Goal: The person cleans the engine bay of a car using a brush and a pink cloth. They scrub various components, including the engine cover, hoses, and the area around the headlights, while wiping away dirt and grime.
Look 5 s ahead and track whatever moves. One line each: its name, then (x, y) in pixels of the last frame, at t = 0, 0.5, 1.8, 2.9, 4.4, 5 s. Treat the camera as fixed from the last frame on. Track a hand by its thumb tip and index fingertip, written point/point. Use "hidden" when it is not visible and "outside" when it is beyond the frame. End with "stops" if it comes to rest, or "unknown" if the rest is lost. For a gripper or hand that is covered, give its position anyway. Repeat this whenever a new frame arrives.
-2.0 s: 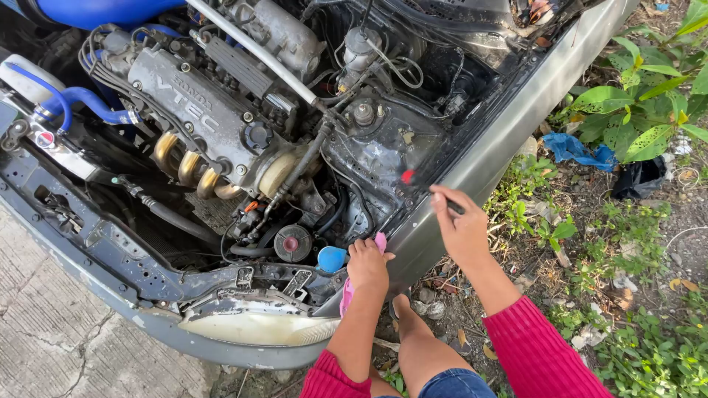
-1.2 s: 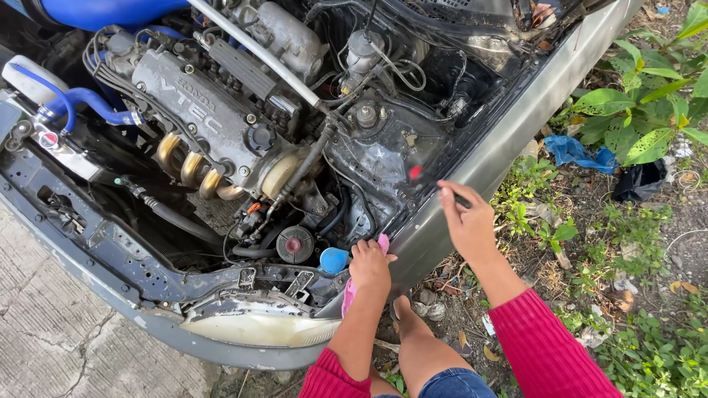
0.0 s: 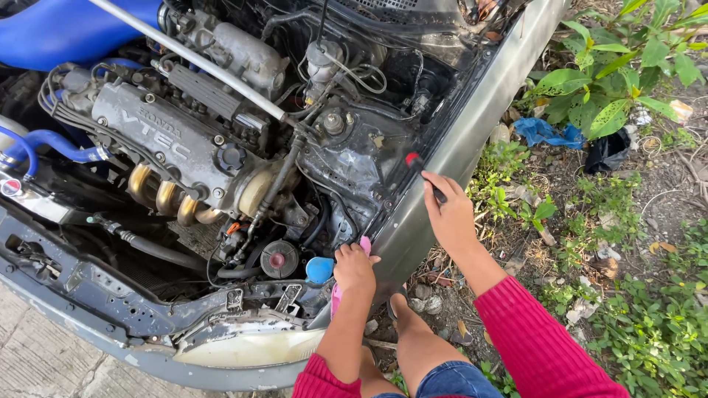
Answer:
black detailing brush with red collar: (424, 175) (418, 171) (419, 181) (406, 187) (342, 213) (341, 193)
right hand: (427, 186)/(422, 174) (424, 179)/(414, 171) (420, 182)/(414, 181) (419, 180)/(410, 183) (350, 211)/(343, 211) (349, 196)/(342, 196)

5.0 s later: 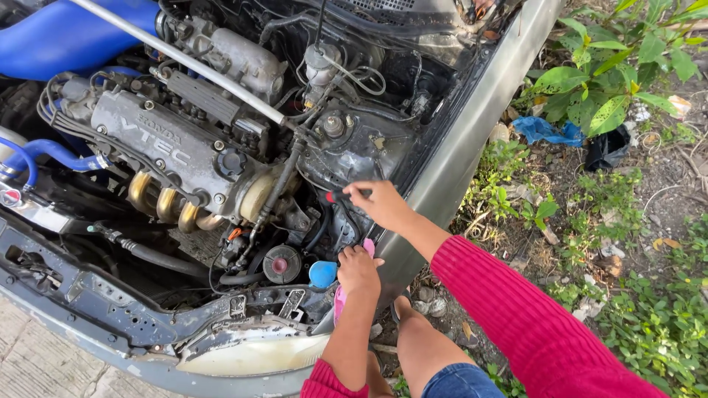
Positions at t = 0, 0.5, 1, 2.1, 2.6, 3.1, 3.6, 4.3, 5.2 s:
black detailing brush with red collar: (344, 196) (332, 168) (325, 196) (358, 243) (361, 237) (361, 253) (374, 261) (350, 219) (319, 195)
pink cloth: (341, 293) (341, 297) (340, 297) (253, 337) (214, 372) (217, 350) (272, 325) (327, 341) (333, 348)
left hand: (383, 263)/(359, 255) (384, 265)/(359, 256) (382, 266)/(359, 256) (268, 338)/(250, 341) (225, 371)/(212, 377) (229, 344)/(216, 350) (286, 335)/(269, 328) (357, 297)/(346, 294) (359, 298)/(348, 293)
right hand: (352, 198)/(345, 198) (334, 190)/(330, 183) (335, 191)/(328, 197) (353, 242)/(355, 245) (364, 241)/(360, 241) (363, 263)/(358, 259) (386, 258)/(377, 261) (345, 199)/(352, 211) (318, 196)/(323, 199)

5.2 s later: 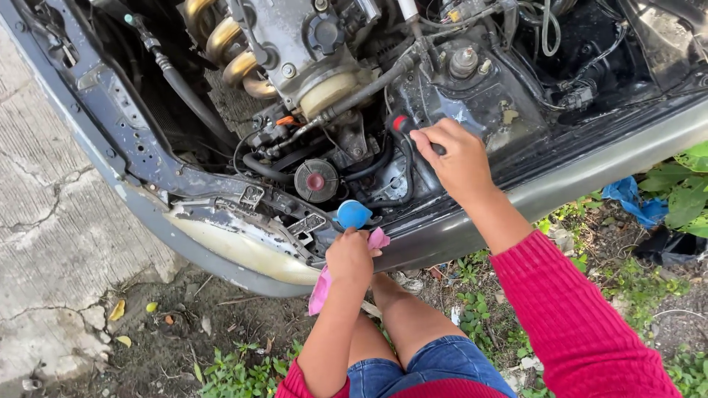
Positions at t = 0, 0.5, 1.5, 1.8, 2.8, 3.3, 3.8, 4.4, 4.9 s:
black detailing brush with red collar: (415, 134) (369, 214) (363, 217) (363, 219) (289, 221) (249, 247) (207, 255) (194, 266) (161, 247)
pink cloth: (325, 285) (363, 254) outside outside (40, 120) (122, 111) (113, 117) (79, 112) (72, 107)
left hand: (375, 255)/(366, 243) (368, 261)/(360, 248) (97, 397)/outside (33, 386)/(59, 397) (25, 95)/(48, 90) (127, 97)/(134, 88) (146, 115)/(148, 103) (93, 91)/(107, 83) (82, 83)/(88, 78)
right hand: (414, 134)/(416, 141) (370, 234)/(366, 228) (367, 234)/(365, 227) (366, 236)/(364, 229) (275, 240)/(289, 228) (229, 274)/(247, 264) (176, 283)/(199, 272) (188, 288)/(196, 274) (147, 262)/(151, 253)

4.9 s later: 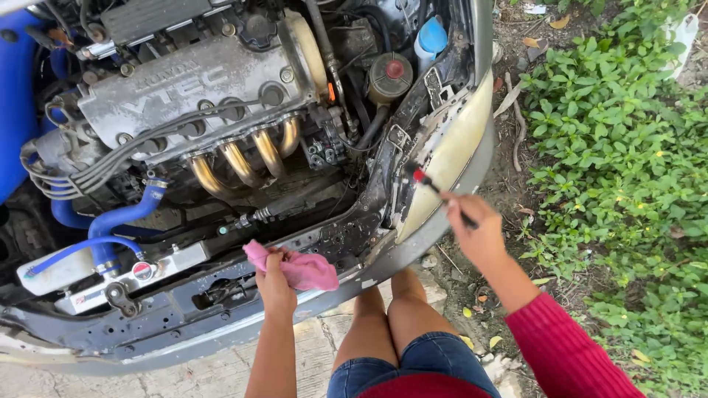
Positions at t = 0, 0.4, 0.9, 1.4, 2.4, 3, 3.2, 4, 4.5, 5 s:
black detailing brush with red collar: (437, 191) (429, 209) (430, 213) (430, 209) (421, 197) (431, 132) (430, 56) (404, 14) (412, 15) outside
pink cloth: (299, 269) (311, 265) (288, 284) (305, 272) (311, 247) (300, 229) stops
left hand: (280, 255)/(275, 252) (311, 241)/(300, 237) (286, 263)/(271, 258) (307, 249)/(294, 242) (323, 248)/(300, 235) (319, 229)/(293, 236) (321, 231)/(296, 236) stops
right hand: (449, 202)/(441, 200) (435, 218)/(427, 214) (437, 220)/(430, 219) (435, 226)/(429, 217) (423, 214)/(418, 206) (452, 135)/(447, 138) (444, 67)/(436, 58) (404, 10)/(406, 13) (403, 12)/(413, 26) outside

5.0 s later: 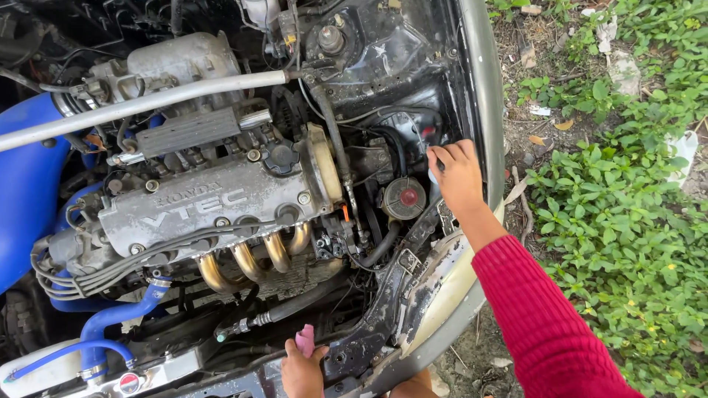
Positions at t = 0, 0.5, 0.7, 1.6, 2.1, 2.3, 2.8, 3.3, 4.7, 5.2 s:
black detailing brush with red collar: (433, 148) (422, 142) (422, 137) (392, 139) (385, 144) (427, 83) (398, 139) (406, 154) (412, 165) (425, 183)
pink cloth: (305, 339) (307, 339) (307, 340) (308, 342) (307, 342) (308, 341) (307, 341) (306, 342) (472, 364) (437, 338)
left hand: (325, 347)/(297, 349) (326, 349)/(300, 349) (326, 349)/(300, 349) (328, 352)/(301, 352) (327, 351)/(296, 347) (326, 350)/(299, 349) (326, 351)/(300, 351) (325, 352)/(299, 352) (504, 374)/(480, 364) unknown
right hand: (428, 150)/(430, 149) (421, 146)/(423, 148) (420, 142)/(421, 139) (384, 150)/(382, 145) (410, 129)/(394, 145) (431, 105)/(424, 93) (397, 138)/(394, 137) (403, 135)/(400, 161) (412, 144)/(410, 163) (437, 189)/(429, 181)

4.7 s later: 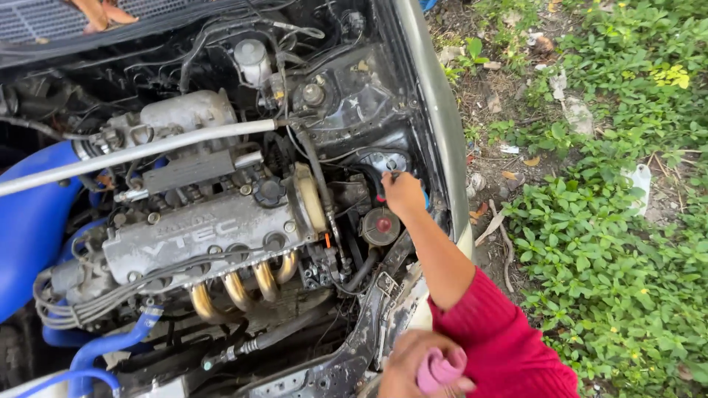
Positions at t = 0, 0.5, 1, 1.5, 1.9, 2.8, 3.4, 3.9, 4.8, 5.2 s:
black detailing brush with red collar: (386, 190) (395, 203) (373, 251) (351, 241) (356, 216) (373, 205) (386, 216) (392, 192) (391, 187) (379, 173)
pink cloth: (440, 367) (410, 345) (384, 327) (376, 291) (360, 270) (366, 232) (383, 239) (379, 233) (361, 214) (365, 214)
right hand: (385, 172)/(385, 188) (405, 208)/(399, 202) (374, 274)/(379, 265) outside outside outside outside (380, 206)/(378, 218) (364, 202)/(365, 207) (364, 202)/(369, 203)

